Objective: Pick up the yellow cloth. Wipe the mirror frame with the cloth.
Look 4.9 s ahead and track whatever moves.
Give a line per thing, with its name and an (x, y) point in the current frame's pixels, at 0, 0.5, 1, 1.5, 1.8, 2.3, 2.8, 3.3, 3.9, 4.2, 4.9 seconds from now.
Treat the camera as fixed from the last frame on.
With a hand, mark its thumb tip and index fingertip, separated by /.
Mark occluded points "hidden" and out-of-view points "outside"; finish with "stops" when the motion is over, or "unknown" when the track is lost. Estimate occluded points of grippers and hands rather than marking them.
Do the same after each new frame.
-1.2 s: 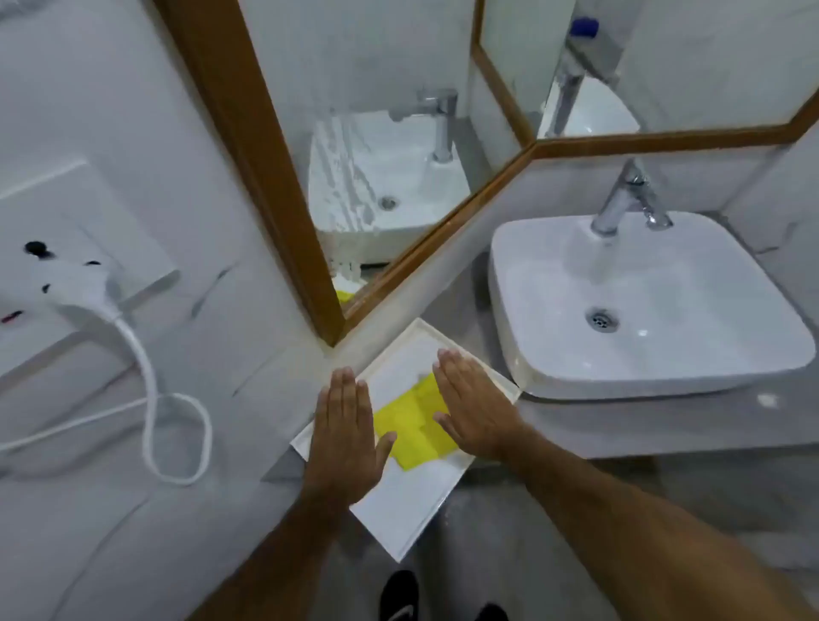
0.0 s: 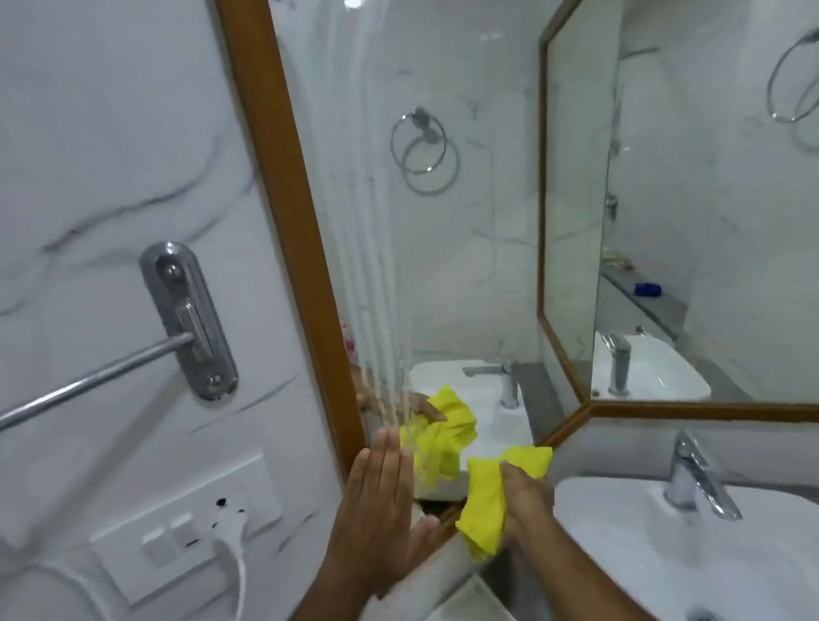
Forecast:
yellow cloth: (496, 493) outside outside outside (360, 83) (361, 100) (376, 189) (391, 286) (394, 296) (403, 380) (423, 477)
left hand: (431, 518)/(401, 454) outside outside (247, 47)/outside (264, 105)/outside (285, 161)/outside (310, 269)/(250, 85) (324, 330)/(278, 185) (338, 366)/(313, 298) (341, 392)/(324, 333) (357, 479)/(343, 417)
right hand: (496, 469)/(496, 475) outside outside (246, 17)/outside (294, 149)/(308, 48) (300, 143)/(312, 62) (329, 241)/(326, 158) (340, 338)/(348, 270) (374, 326)/(351, 280) (404, 401)/(365, 370) (421, 492)/(388, 476)

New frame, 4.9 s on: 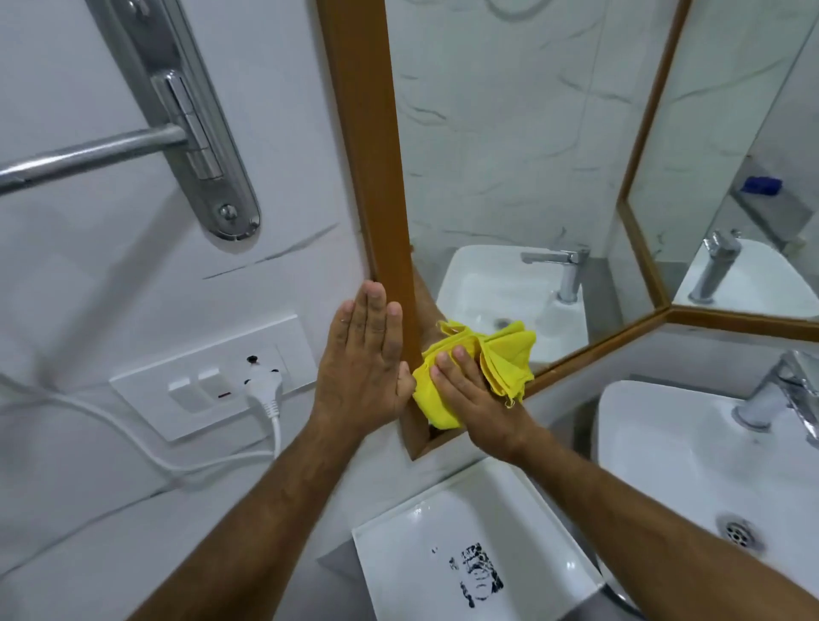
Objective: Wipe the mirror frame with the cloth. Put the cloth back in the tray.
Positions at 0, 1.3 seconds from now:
yellow cloth: (473, 369) (491, 523)
left hand: (403, 361)/(393, 291) (421, 596)/(410, 529)
right hand: (468, 383)/(435, 362) (504, 563)/(479, 517)

